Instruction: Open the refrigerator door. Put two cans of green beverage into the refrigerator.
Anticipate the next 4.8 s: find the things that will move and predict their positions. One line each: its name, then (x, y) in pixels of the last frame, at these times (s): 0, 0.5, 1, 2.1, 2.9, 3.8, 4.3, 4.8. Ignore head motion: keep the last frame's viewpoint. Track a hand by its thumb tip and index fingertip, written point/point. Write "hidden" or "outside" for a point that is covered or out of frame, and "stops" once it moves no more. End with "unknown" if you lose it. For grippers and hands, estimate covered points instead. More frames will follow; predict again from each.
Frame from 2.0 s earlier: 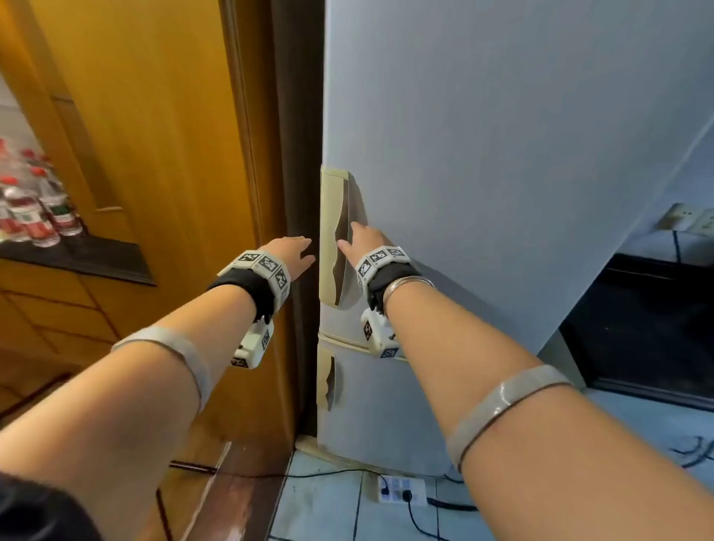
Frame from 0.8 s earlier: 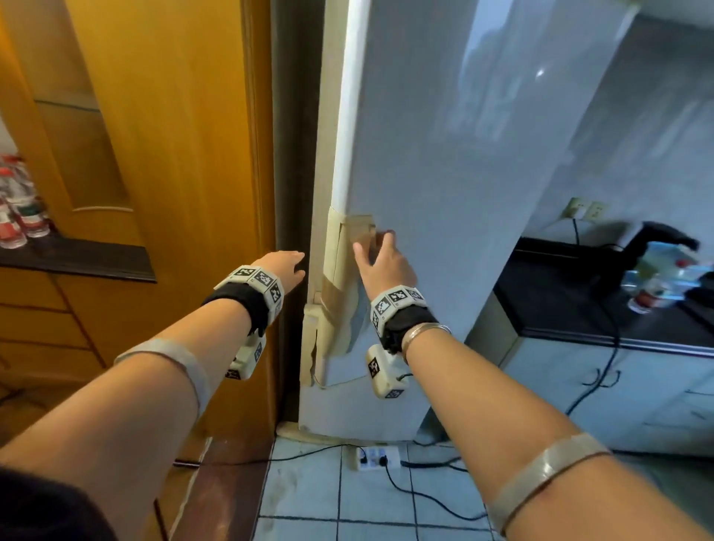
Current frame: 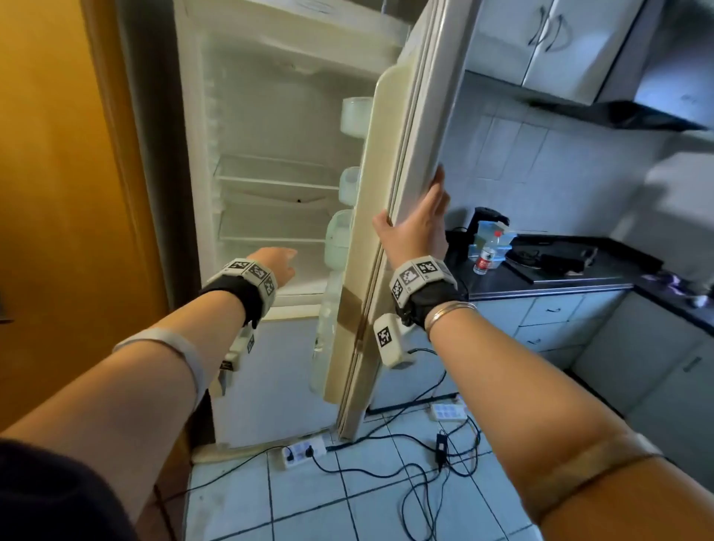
upper refrigerator door: (390, 201) (469, 221) (476, 221) (413, 320) hidden hidden hidden hidden
left hand: (290, 267)/(291, 248) (344, 275)/(348, 254) (367, 277)/(368, 257) (52, 536)/(16, 492) unknown
right hand: (383, 213)/(439, 170) (539, 222)/(592, 208) (531, 223)/(565, 186) (122, 425)/(104, 424) unknown

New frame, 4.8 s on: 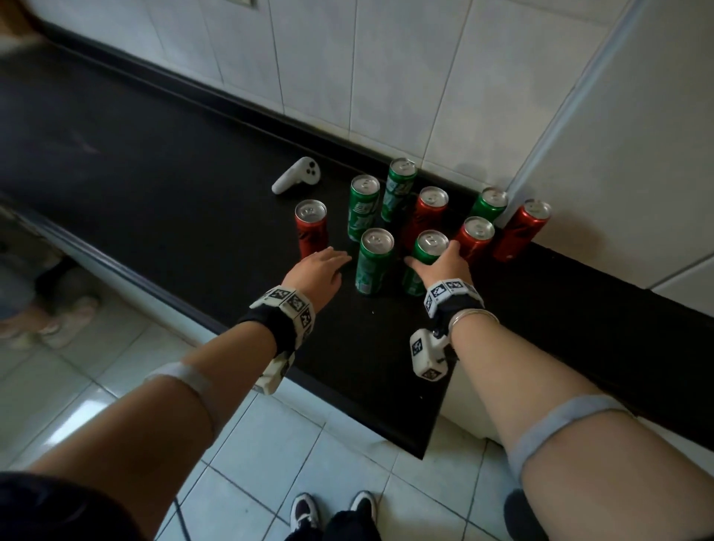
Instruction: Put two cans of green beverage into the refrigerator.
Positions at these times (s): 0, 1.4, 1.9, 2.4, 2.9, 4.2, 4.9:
green beverage can: (424, 261) (433, 263) (556, 303) outside hidden hidden hidden
green beverage can: (374, 261) (378, 260) (472, 248) outside outside hidden hidden
left hand: (339, 270)/(350, 249) (387, 277)/(378, 234) (485, 267)/(500, 210) outside unknown
right hand: (406, 257)/(444, 248) (412, 251)/(451, 241) (534, 268)/(593, 276) outside unknown

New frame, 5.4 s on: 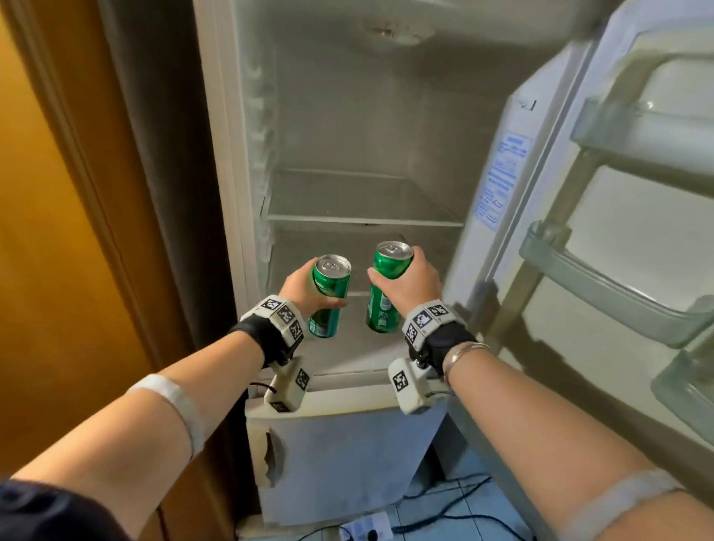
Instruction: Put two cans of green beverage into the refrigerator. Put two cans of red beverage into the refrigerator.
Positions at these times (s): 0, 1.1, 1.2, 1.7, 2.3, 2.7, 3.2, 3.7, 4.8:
green beverage can: (388, 287) (389, 162) (389, 161) (390, 161) (390, 161) (390, 161) (390, 161) (390, 161) hidden
green beverage can: (328, 296) (335, 261) (336, 260) (364, 222) (356, 155) (351, 160) (354, 160) (354, 160) hidden
left hand: (348, 304)/(332, 268) (350, 269)/(339, 244) (353, 269)/(342, 243) (378, 230)/(373, 209) (372, 157)/(359, 138) (366, 162)/(353, 150) (360, 177)/(347, 155) (300, 257)/(284, 228) unknown
right hand: (368, 270)/(395, 262) (376, 146)/(398, 142) (377, 150)/(398, 146) (403, 169)/(406, 180) (415, 181)/(416, 196) (416, 189)/(415, 200) (392, 187)/(388, 185) (332, 245)/(328, 228) unknown

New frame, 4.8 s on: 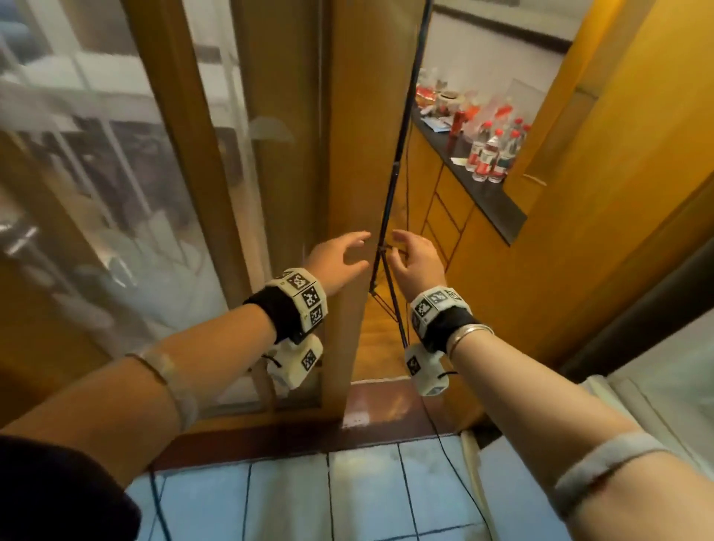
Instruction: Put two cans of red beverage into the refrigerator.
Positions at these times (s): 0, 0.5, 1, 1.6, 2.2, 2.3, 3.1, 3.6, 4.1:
left hand: (367, 262)/(368, 232) (65, 313)/(60, 278) outside unknown
right hand: (391, 248)/(391, 233) (111, 283)/(115, 266) outside unknown

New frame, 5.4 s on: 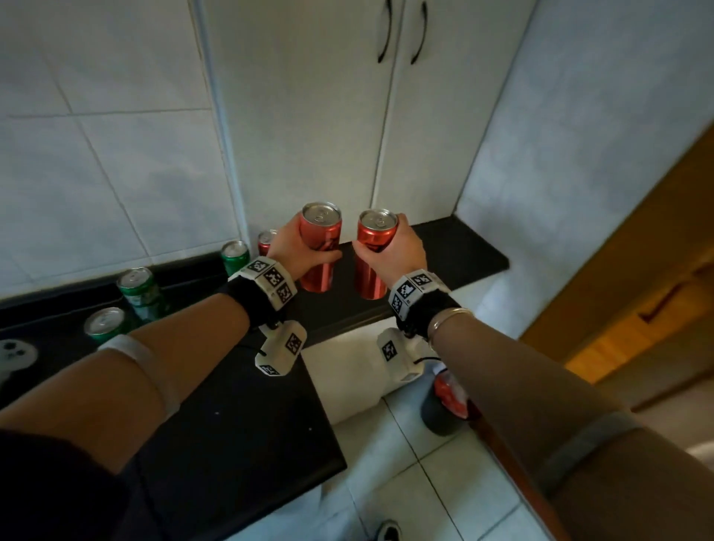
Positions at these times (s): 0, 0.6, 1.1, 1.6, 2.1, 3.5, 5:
red beverage can: (374, 253) (666, 361) outside outside hidden hidden hidden
red beverage can: (319, 247) (600, 336) outside outside hidden hidden hidden
left hand: (341, 256)/(320, 218) (620, 360)/(605, 314) outside outside unknown
right hand: (354, 243)/(380, 223) (648, 345)/(690, 332) outside outside unknown

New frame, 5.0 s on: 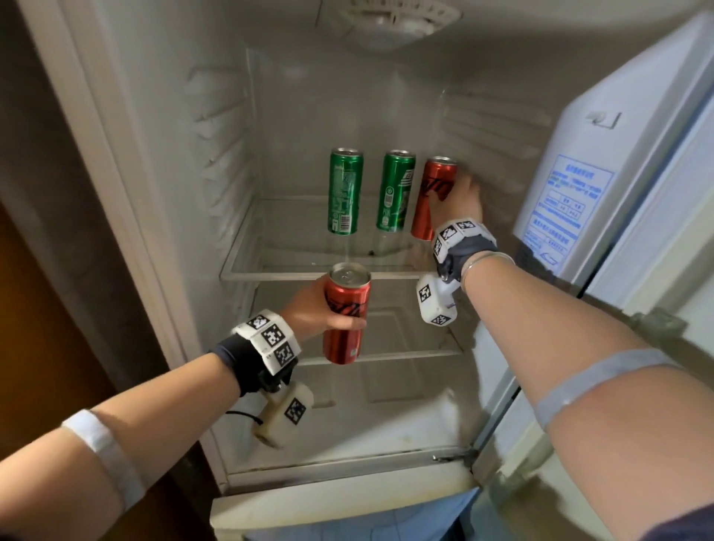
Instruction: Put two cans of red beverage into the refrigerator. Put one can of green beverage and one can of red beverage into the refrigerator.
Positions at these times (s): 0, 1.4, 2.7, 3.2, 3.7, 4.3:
red beverage can: (346, 312) (312, 189) (322, 276) hidden hidden hidden
left hand: (365, 328)/(363, 291) (330, 197)/(314, 185) outside unknown
right hand: (436, 193)/(455, 183) (405, 230)/(401, 225) outside/(168, 516) unknown

